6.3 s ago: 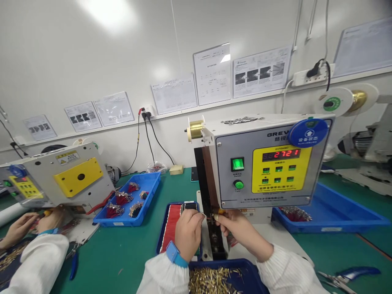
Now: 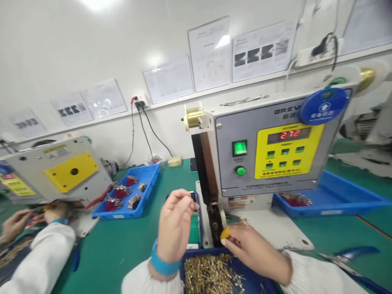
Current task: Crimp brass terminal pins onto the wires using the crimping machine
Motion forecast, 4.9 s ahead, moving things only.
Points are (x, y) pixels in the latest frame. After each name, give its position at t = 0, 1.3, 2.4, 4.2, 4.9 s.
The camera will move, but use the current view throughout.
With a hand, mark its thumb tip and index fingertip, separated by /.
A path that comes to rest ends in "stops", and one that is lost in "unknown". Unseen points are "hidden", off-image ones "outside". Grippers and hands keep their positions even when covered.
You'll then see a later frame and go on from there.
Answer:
right hand: (224, 238)/(229, 249) (224, 242)/(231, 253) (228, 242)/(234, 251) (227, 286)/(229, 274) (234, 283)/(239, 285)

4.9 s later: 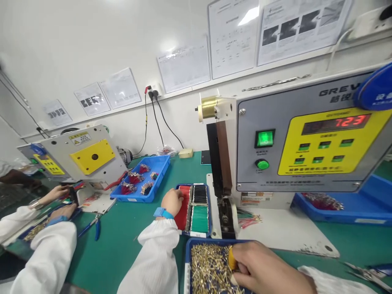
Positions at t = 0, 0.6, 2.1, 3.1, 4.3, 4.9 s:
short insulated wires: hidden hidden (204, 206) (201, 196) (202, 197) (209, 195)
left hand: (181, 197)/(183, 197) (181, 197)/(183, 198) (195, 208)/(201, 209) (196, 196)/(200, 200) (194, 199)/(199, 202) (202, 194)/(207, 197)
right hand: (241, 272)/(247, 275) (236, 255)/(244, 261) (221, 248)/(223, 241) (225, 202)/(229, 209) (226, 199)/(231, 205) (226, 198)/(231, 207)

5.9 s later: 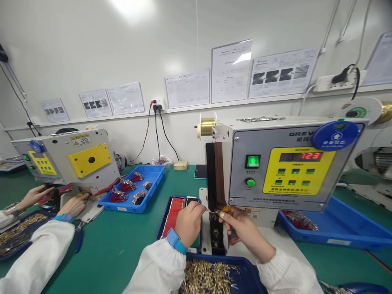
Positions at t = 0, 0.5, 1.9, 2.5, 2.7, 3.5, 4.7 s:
right hand: (219, 210)/(222, 219) (219, 211)/(222, 219) (219, 210)/(222, 218) (219, 210)/(222, 218) (219, 210)/(222, 217) (219, 211)/(222, 217) (249, 222)/(243, 221)

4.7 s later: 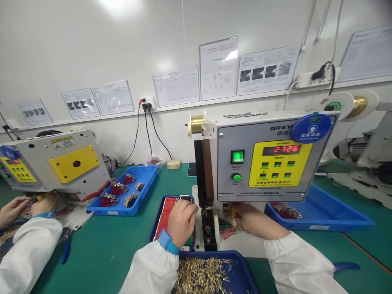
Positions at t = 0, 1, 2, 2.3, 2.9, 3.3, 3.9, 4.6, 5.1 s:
brass terminal pin: hidden hidden hidden (211, 220) (208, 211) stops
short insulated wires: hidden (189, 216) (189, 216) (188, 216) (189, 216) (199, 208) stops
left hand: (195, 208)/(198, 210) (182, 211)/(186, 217) (181, 214)/(186, 214) (181, 210)/(185, 214) (182, 206)/(186, 210) (192, 207)/(198, 209) stops
right hand: (240, 217)/(234, 216) (218, 267)/(221, 270) (212, 234)/(215, 229) (211, 220)/(211, 219) (210, 209)/(213, 218) stops

